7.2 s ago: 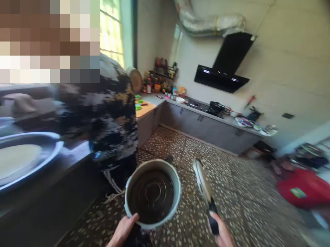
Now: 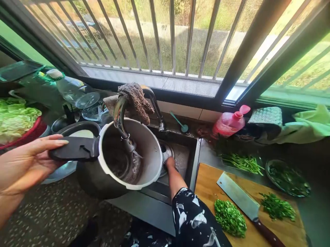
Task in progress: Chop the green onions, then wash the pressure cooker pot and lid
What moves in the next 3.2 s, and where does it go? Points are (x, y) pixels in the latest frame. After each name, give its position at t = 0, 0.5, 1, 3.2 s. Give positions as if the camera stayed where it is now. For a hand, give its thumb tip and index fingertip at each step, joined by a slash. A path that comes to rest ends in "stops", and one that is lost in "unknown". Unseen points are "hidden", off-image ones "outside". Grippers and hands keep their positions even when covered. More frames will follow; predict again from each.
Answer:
pressure cooker pot: hidden (121, 161) (130, 163) (140, 159)
pressure cooker lid with black handle: (165, 158) (165, 169) (164, 184) hidden
brown scrubbing cloth: (205, 132) (205, 132) (205, 132) (181, 140)
right hand: (167, 159)/(166, 159) (174, 155)/(171, 157) (167, 157)/(165, 160) (178, 138)/(180, 136)

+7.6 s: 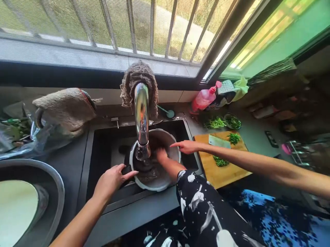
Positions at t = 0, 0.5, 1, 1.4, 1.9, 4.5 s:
left hand: (133, 172)/(127, 170) (116, 179)/(127, 173) (111, 179)/(128, 173) (116, 181)/(129, 174) (116, 182)/(128, 174) (117, 173)/(116, 171)
right hand: (162, 153)/(162, 155) (149, 147)/(147, 145) (147, 146)/(146, 145) (141, 146)/(143, 148) (145, 142)/(146, 144) unknown

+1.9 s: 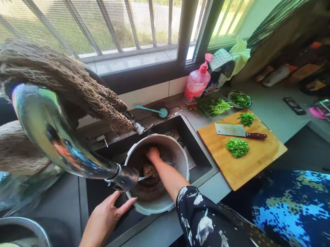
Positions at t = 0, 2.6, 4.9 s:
left hand: (117, 212)/(131, 197) (109, 206)/(111, 202) (113, 218)/(108, 211)

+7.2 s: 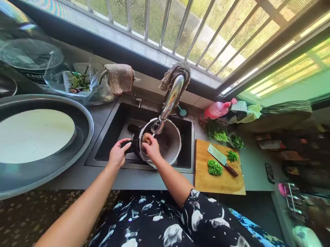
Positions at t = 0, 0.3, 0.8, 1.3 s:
brown scrubbing cloth: (146, 139) (151, 140) (144, 161) (146, 163)
right hand: (145, 145)/(146, 136) (153, 143)/(153, 135) (150, 161)/(145, 163) (149, 160)/(147, 163)

